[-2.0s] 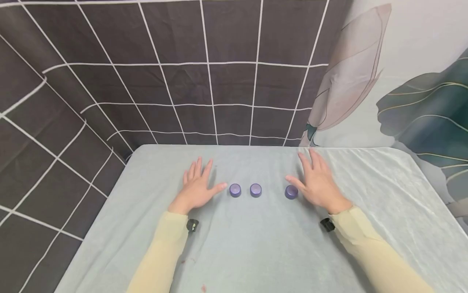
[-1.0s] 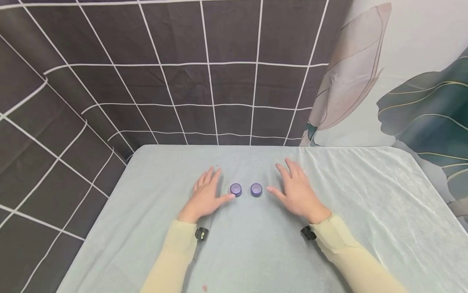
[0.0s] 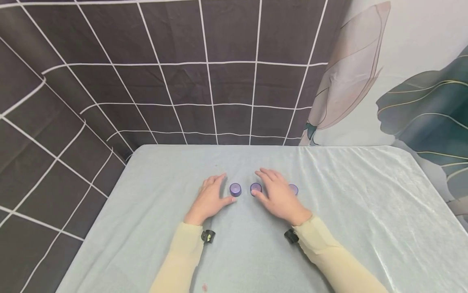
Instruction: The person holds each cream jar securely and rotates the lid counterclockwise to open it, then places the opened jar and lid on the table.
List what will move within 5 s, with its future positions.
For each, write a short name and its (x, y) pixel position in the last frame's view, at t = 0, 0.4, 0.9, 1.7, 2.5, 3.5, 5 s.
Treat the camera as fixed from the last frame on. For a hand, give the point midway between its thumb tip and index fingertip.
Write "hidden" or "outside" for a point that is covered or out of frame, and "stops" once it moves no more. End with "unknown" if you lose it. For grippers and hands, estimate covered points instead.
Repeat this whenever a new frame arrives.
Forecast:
small purple cream jar with lid: (235, 190) (235, 190) (235, 190) (235, 189) (235, 188) (232, 186) (228, 182)
right hand: (257, 182) (251, 184) (246, 184) (240, 186) (238, 185) (234, 184) (230, 179)

